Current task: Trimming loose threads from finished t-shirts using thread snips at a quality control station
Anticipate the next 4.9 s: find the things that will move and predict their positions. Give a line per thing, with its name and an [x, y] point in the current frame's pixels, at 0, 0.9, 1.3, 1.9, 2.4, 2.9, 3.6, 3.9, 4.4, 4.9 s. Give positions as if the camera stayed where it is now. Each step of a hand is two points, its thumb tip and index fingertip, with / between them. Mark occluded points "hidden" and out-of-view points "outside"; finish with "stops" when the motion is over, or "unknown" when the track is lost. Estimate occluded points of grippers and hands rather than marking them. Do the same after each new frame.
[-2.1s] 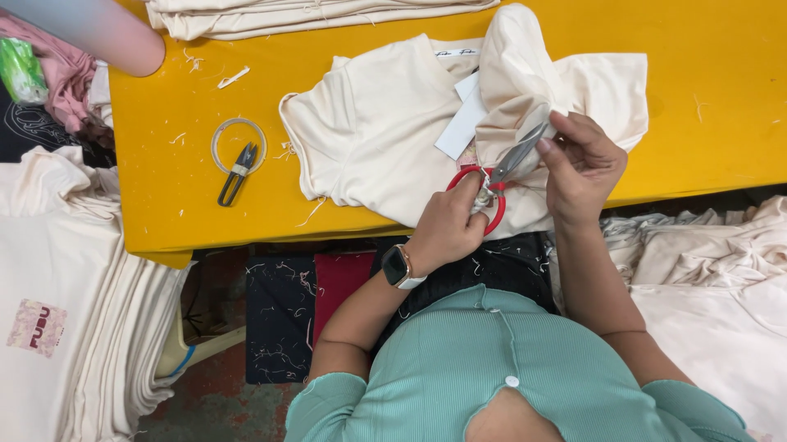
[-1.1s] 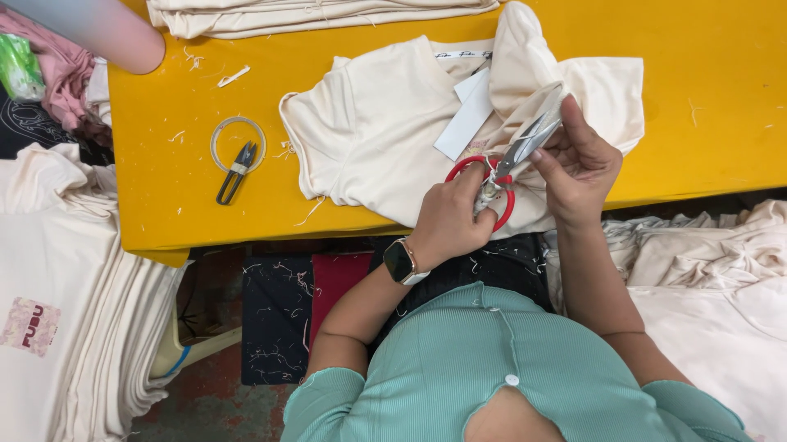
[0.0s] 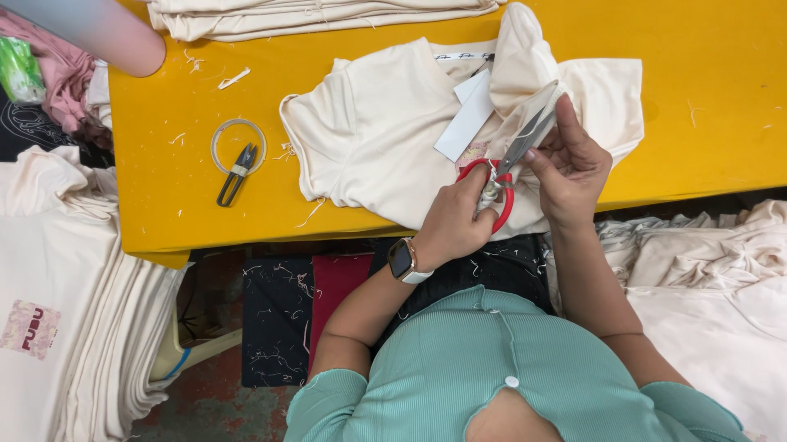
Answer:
right hand: [522, 151]/[564, 102] [520, 154]/[563, 102] [531, 148]/[565, 106] [531, 154]/[569, 107] [540, 151]/[579, 99] [534, 154]/[575, 107] [530, 157]/[571, 111] [531, 157]/[571, 109] [524, 161]/[565, 115] [523, 163]/[561, 117]

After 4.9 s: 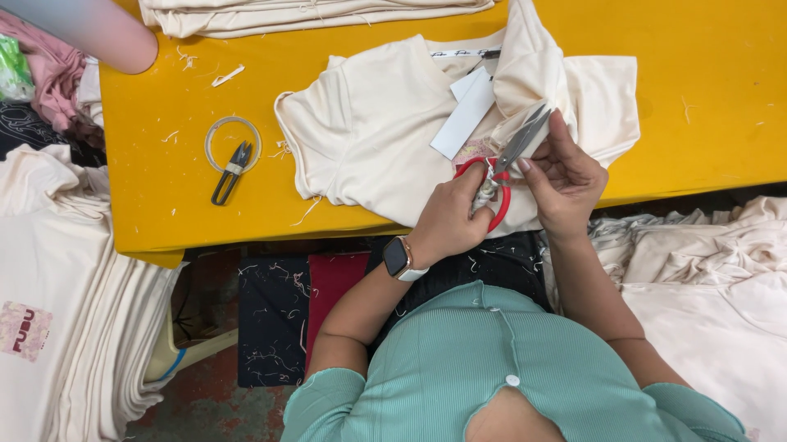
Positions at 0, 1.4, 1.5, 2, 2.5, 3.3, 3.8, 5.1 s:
red-handled scissors: [497, 169] [502, 162] [489, 158] [486, 108] [503, 171] [507, 171] [512, 165] [507, 173]
left hand: [484, 209]/[488, 187] [505, 193]/[497, 166] [494, 189]/[487, 162] [498, 146]/[490, 97] [487, 208]/[490, 175] [486, 208]/[494, 180] [494, 204]/[503, 175] [494, 212]/[502, 189]
right hand: [519, 162]/[556, 117] [519, 170]/[533, 159] [520, 174]/[529, 162] [542, 149]/[562, 111] [542, 142]/[586, 93] [534, 149]/[579, 105] [527, 156]/[578, 107] [545, 147]/[572, 109]

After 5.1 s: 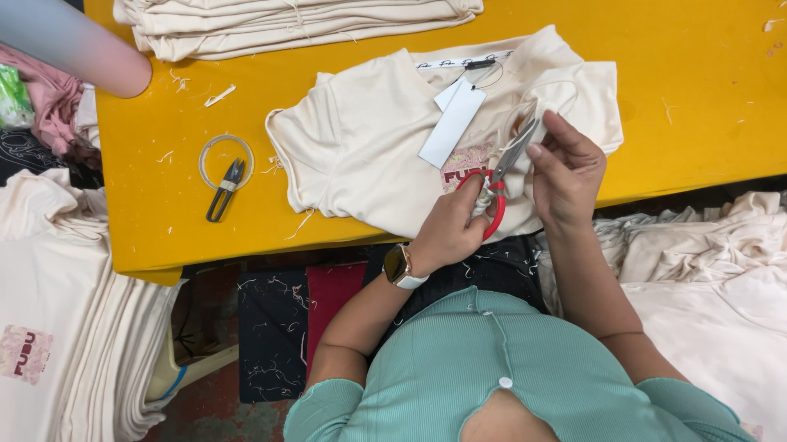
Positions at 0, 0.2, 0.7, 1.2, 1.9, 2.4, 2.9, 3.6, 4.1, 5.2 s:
red-handled scissors: [494, 179] [497, 180] [503, 175] [500, 171] [497, 168] [501, 174] [503, 173] [496, 169] [489, 174] [471, 149]
left hand: [484, 218]/[490, 195] [482, 220]/[487, 196] [490, 215]/[497, 190] [489, 212]/[494, 183] [482, 208]/[489, 174] [487, 215]/[491, 178] [485, 213]/[496, 188] [478, 213]/[485, 174] [466, 213]/[478, 173] [469, 194]/[471, 162]
right hand: [531, 152]/[555, 115] [524, 157]/[558, 108] [523, 162]/[564, 105] [519, 168]/[560, 109] [521, 171]/[558, 118] [524, 169]/[568, 108] [524, 170]/[567, 114] [536, 163]/[571, 126] [549, 159]/[544, 138] [544, 168]/[569, 131]

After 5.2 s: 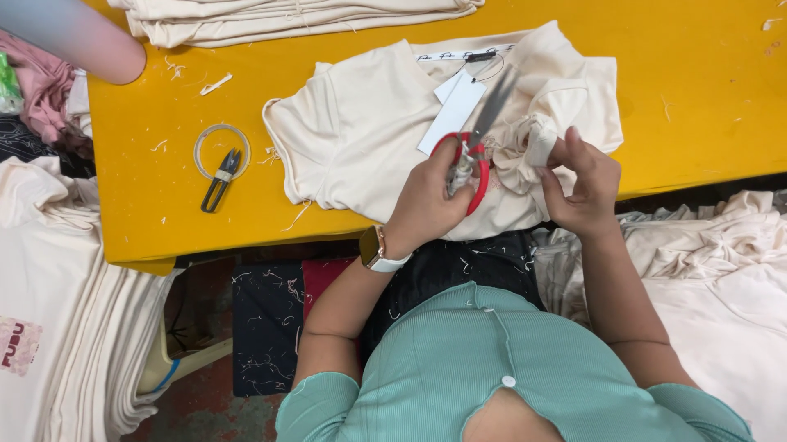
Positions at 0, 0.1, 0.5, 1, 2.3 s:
red-handled scissors: [471, 145] [470, 138] [485, 159] [497, 183] [502, 177]
left hand: [469, 190]/[471, 158] [476, 177]/[475, 145] [484, 198]/[485, 174] [482, 221]/[487, 190] [485, 216]/[492, 188]
right hand: [543, 165]/[569, 128] [538, 171]/[586, 120] [539, 165]/[594, 97] [548, 161]/[579, 124] [530, 160]/[573, 115]

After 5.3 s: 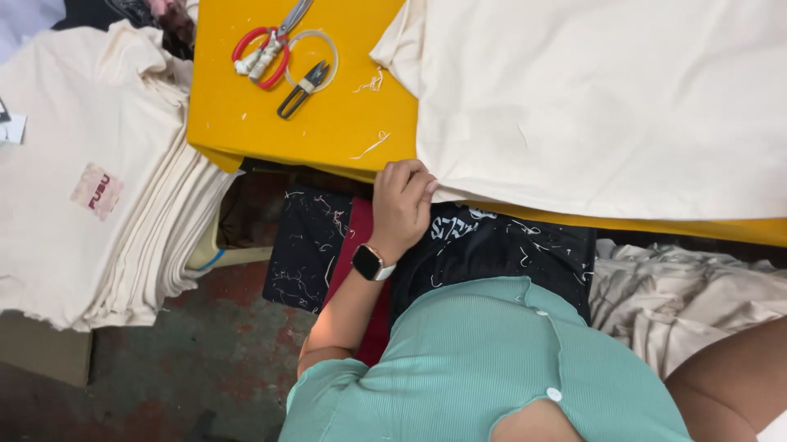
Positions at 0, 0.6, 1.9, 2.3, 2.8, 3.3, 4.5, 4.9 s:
black thread snips: [304, 88] [304, 88] [480, 127] [503, 121] [429, 106] [333, 114] [333, 114] [322, 98]
cream t-shirt with hang tags: [590, 98] [594, 102] [589, 93] [587, 90] [587, 107] [616, 98] [600, 87] [606, 90]
left hand: [434, 182]/[433, 185] [503, 213]/[506, 207] [492, 140]/[482, 113] [520, 131]/[499, 116] [439, 112]/[429, 97] [548, 186]/[549, 158] [484, 147]/[494, 129] [336, 104]/[317, 98]
right hand: [699, 208]/[718, 167] [690, 153]/[657, 140] [548, 111]/[543, 122] [568, 115]/[562, 124] [621, 146]/[603, 170] [549, 173]/[554, 173] [529, 89]/[527, 92] [536, 86]/[532, 88]

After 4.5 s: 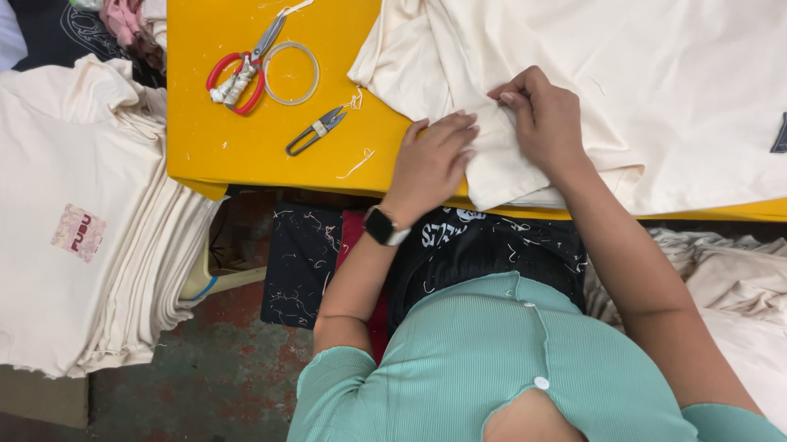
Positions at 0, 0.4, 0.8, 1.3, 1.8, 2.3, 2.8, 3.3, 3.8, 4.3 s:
black thread snips: [316, 131] [303, 117] [480, 100] [443, 104] [459, 105] [438, 93] [459, 104] [338, 89] [294, 122] [294, 122]
cream t-shirt with hang tags: [578, 86] [584, 88] [596, 92] [578, 99] [587, 92] [580, 92] [578, 89] [572, 83] [628, 85] [608, 96]
left hand: [471, 153]/[478, 134] [318, 121]/[298, 117] [491, 107]/[469, 97] [451, 105]/[435, 106] [467, 110]/[452, 100] [449, 99]/[442, 84] [465, 110]/[455, 95] [351, 91]/[350, 86] [510, 183]/[524, 162] [334, 151]/[314, 139]
right hand: [509, 92]/[507, 95] [515, 89]/[512, 91] [518, 87]/[519, 93] [578, 83]/[563, 94] [506, 93]/[494, 96] [477, 102]/[477, 104] [500, 91]/[497, 93] [586, 126]/[559, 135] [539, 177]/[530, 167] [756, 186]/outside

